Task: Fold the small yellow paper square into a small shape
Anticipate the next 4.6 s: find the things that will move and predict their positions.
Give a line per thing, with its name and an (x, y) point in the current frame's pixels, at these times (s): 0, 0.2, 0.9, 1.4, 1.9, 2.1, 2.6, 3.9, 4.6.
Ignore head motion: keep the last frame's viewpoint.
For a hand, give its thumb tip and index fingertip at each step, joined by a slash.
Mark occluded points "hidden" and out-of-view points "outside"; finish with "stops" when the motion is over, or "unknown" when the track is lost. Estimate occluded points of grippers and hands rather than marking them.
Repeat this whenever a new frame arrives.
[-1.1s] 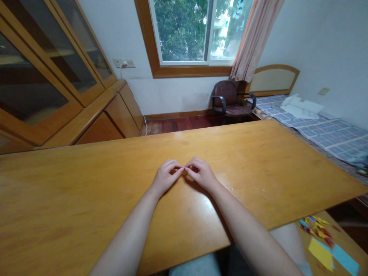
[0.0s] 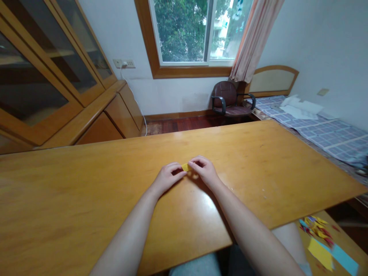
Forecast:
left hand: (186, 172)/(183, 175) (183, 169)/(183, 172) (184, 169)/(182, 173) (180, 165)/(179, 172) (181, 167)/(181, 172) stops

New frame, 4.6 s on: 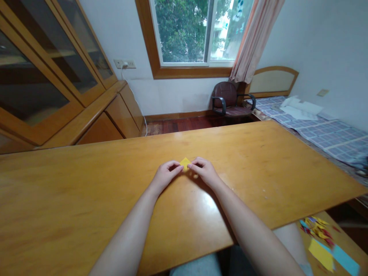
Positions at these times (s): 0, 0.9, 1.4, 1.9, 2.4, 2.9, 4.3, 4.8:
small folded yellow paper: (185, 163) (184, 168) (184, 167) (183, 169) (184, 171) (184, 172) (187, 166) (187, 166)

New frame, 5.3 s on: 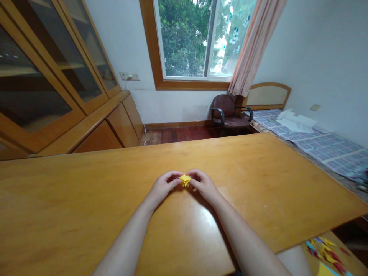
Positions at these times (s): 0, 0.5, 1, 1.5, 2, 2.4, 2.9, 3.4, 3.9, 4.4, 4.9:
small folded yellow paper: (185, 179) (185, 179) (185, 180) (185, 179) (183, 180) (183, 179) (183, 179) (184, 179) (184, 180) (184, 188) (185, 188)
left hand: (182, 180)/(182, 176) (182, 181)/(182, 176) (181, 181)/(183, 177) (182, 182)/(183, 175) (183, 184)/(183, 174) (182, 182)/(182, 174) (183, 180)/(183, 181) (182, 181)/(182, 186) (182, 181)/(182, 187) (183, 189)/(184, 193) (182, 190)/(182, 195)
right hand: (190, 182)/(187, 177) (190, 181)/(187, 176) (190, 182)/(187, 177) (191, 182)/(186, 178) (190, 182)/(185, 181) (189, 181)/(185, 175) (186, 180)/(187, 182) (188, 177)/(187, 181) (188, 178)/(187, 180) (188, 186)/(187, 188) (191, 190)/(188, 192)

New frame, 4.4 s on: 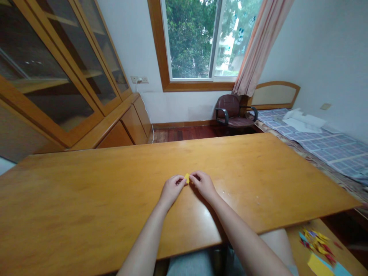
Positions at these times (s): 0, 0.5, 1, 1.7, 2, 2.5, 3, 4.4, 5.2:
small folded yellow paper: (187, 179) (188, 179) (186, 178) (184, 174) (183, 175) (185, 172) (186, 169) (187, 174) (187, 175)
left hand: (186, 179)/(187, 183) (185, 180)/(185, 184) (186, 175)/(186, 177) (185, 170)/(183, 172) (184, 169)/(183, 172) (185, 170)/(184, 173) (184, 170)/(185, 175) (186, 174)/(185, 178) (186, 174)/(185, 178)

